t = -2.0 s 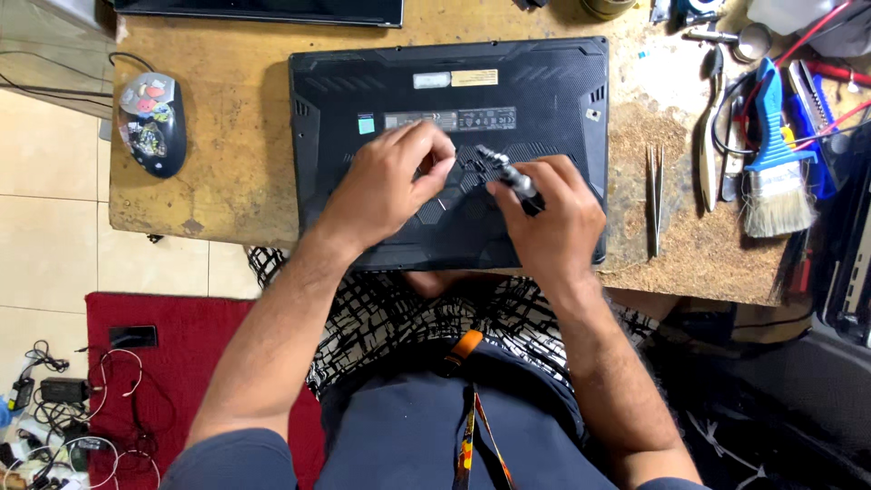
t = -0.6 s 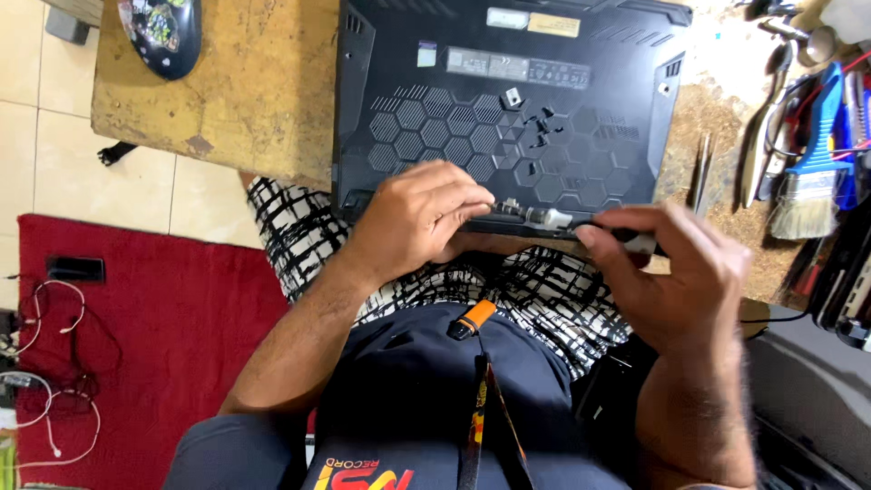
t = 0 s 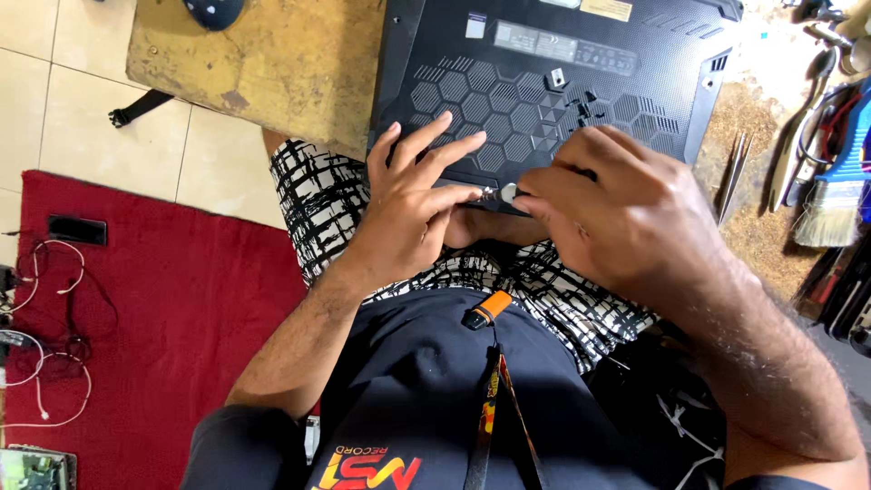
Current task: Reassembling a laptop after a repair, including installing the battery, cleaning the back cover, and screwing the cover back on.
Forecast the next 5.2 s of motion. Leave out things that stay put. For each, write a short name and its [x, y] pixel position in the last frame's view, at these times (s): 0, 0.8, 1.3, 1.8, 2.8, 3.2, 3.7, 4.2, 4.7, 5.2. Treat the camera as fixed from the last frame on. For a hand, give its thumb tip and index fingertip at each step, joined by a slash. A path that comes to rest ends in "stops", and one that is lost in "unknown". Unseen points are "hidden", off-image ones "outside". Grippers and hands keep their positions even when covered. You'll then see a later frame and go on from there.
gray and black precision screwdriver: [512, 195] [478, 205] [469, 202] hidden hidden hidden hidden hidden hidden [702, 195]
left hand: [446, 203]/[480, 206] [458, 201]/[469, 194] [472, 211]/[472, 191] [495, 215]/[494, 187] [579, 99]/[588, 92] [573, 92]/[584, 85] [590, 107]/[594, 98] [594, 80]/[581, 106] [595, 75]/[599, 59] [560, 200]/[559, 189]
right hand: [527, 192]/[525, 181] [481, 216]/[511, 214] [470, 205]/[477, 191] [482, 206]/[486, 200] [486, 190]/[483, 213] [486, 182]/[481, 204] [482, 183]/[487, 215] [478, 183]/[476, 214] [498, 207]/[460, 161] [654, 185]/[842, 177]

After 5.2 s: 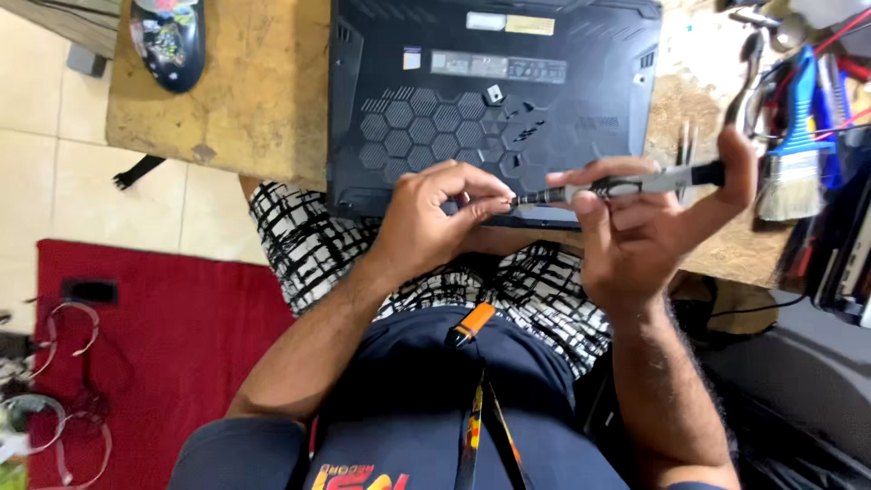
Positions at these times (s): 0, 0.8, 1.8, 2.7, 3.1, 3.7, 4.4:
gray and black precision screwdriver: [619, 185] [619, 237] [589, 225] [580, 225] [576, 224] [577, 222] [595, 222]
left hand: [505, 205]/[504, 196] [544, 238]/[545, 235] [546, 233]/[558, 214] [575, 237]/[588, 205] [504, 146]/[505, 142] [522, 102]/[524, 100] [531, 86]/[522, 96]
right hand: [585, 181]/[721, 153] [587, 232]/[649, 222] [559, 234]/[572, 212] [574, 232]/[574, 203] [577, 232]/[577, 213] [568, 226]/[577, 210] [575, 231]/[580, 192]

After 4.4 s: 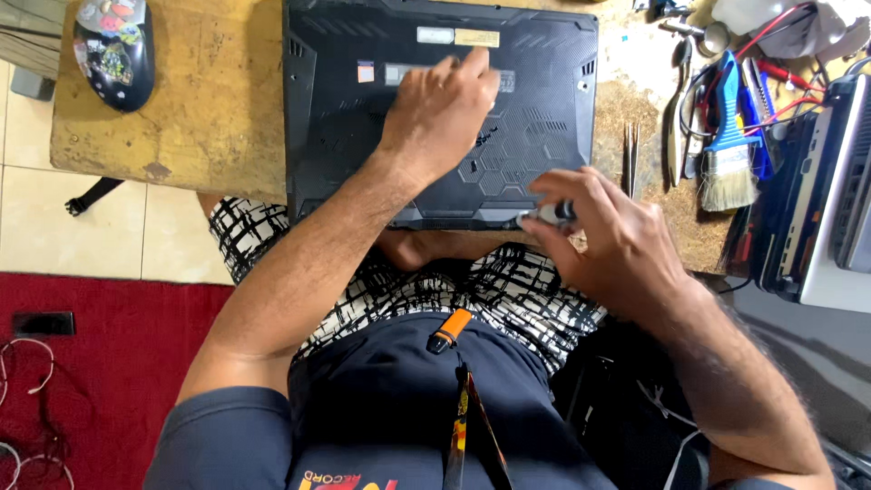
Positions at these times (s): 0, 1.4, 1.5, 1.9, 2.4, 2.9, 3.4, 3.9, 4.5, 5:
gray and black precision screwdriver: [548, 214] [684, 213] [687, 222] [692, 218] [633, 214] [638, 206] hidden hidden [630, 219] [630, 211]
left hand: [484, 88]/[476, 98] [561, 223]/[559, 216] [566, 224]/[566, 217] [585, 222]/[582, 215] [543, 208]/[572, 214] [605, 221]/[614, 191] [605, 223]/[609, 192] [590, 219]/[603, 184] [462, 142]/[470, 137] [492, 142]/[483, 137]
right hand: [531, 224]/[532, 185] [640, 214]/[760, 193] [643, 217]/[759, 202] [650, 219]/[736, 207] [603, 215]/[649, 196] [623, 206]/[648, 180] [580, 256]/[616, 189] [584, 242]/[618, 187] [610, 219]/[622, 188] [610, 220]/[624, 186]

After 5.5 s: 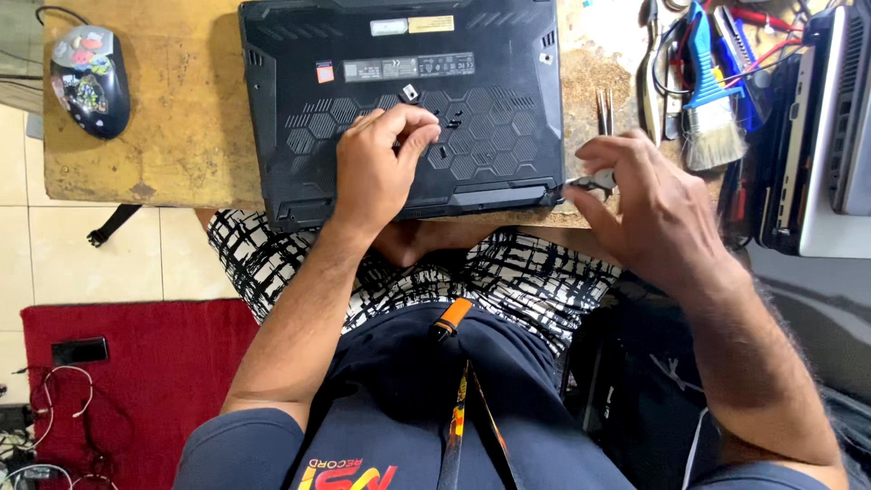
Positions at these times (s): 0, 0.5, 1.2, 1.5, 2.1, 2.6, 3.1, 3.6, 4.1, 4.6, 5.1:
gray and black precision screwdriver: [592, 182] [603, 158] [602, 168] [607, 163] [396, 183] [254, 194] [255, 209] [205, 233] [209, 233] [213, 233] [217, 233]
left hand: [437, 125]/[432, 128] [407, 139]/[409, 137] [414, 145]/[412, 145] [412, 174]/[412, 170] [366, 229]/[365, 219] [265, 225]/[266, 220] [261, 226]/[277, 218] [289, 220]/[271, 195] [268, 223]/[251, 204] [267, 227]/[256, 210] [241, 217]/[243, 209]
right hand: [570, 187]/[594, 152] [564, 176]/[605, 135] [560, 181]/[639, 122] [562, 179]/[591, 138] [372, 194]/[420, 144] [255, 206]/[237, 230] [252, 219]/[229, 180] [213, 248]/[201, 207] [216, 229]/[227, 210] [222, 233]/[224, 207] [204, 240]/[209, 216]

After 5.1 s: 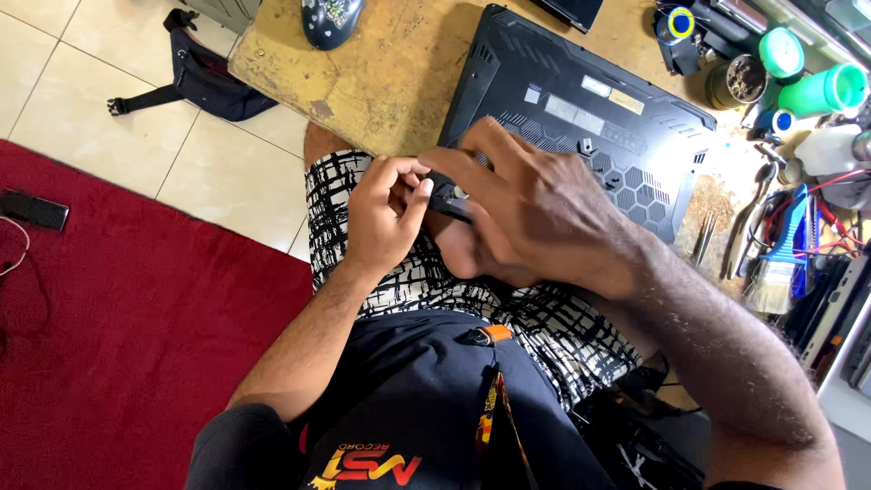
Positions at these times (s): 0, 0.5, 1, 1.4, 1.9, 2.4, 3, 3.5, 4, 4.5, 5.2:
gray and black precision screwdriver: [459, 192] hidden hidden hidden [737, 188] [762, 233] [697, 178] [660, 140] [540, 4] [517, 29] [509, 35]
left hand: [426, 180]/[428, 174] [426, 181]/[425, 175] [436, 182]/[430, 173] [427, 174]/[428, 158] [584, 182]/[586, 175] [613, 196]/[603, 194] [584, 189]/[580, 182] [545, 158]/[540, 155] [461, 87]/[479, 68] [469, 72]/[476, 35] [510, 49]/[499, 46]
right hand: [453, 194]/[451, 174] [442, 233]/[454, 176] [467, 183]/[453, 162] [480, 187]/[443, 163] [701, 186]/[731, 181] [762, 226]/[845, 225] [675, 181]/[765, 164] [624, 138]/[713, 119] [516, 24]/outside [478, 48]/[516, 10] [492, 19]/outside

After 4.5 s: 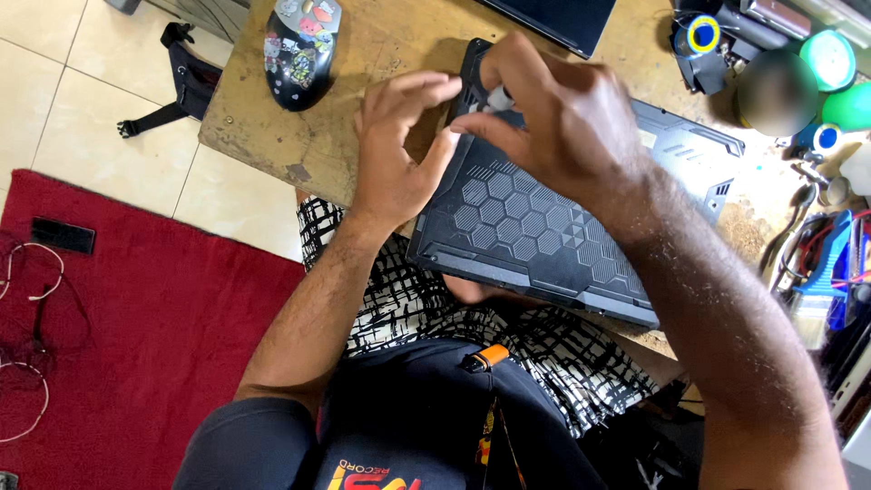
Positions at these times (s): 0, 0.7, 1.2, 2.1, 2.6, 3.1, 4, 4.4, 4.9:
gray and black precision screwdriver: [498, 99] [490, 106] [485, 111] [747, 91] [790, 197] [775, 198] [751, 203] [671, 181] [668, 185]
left hand: [454, 130]/[460, 90] [495, 114]/[483, 108] [447, 139]/[440, 123] [629, 230]/[619, 228] [631, 194]/[631, 177] [639, 196]/[634, 177] [617, 199]/[635, 190] [569, 192]/[612, 177] [618, 202]/[634, 171]
right hand: [456, 119]/[496, 81] [469, 90]/[454, 64] [474, 107]/[460, 42] [742, 79]/[759, 96] [764, 190]/outside [746, 187]/[863, 186] [715, 197]/[783, 191] [661, 186]/[683, 158] [609, 196]/[680, 168]

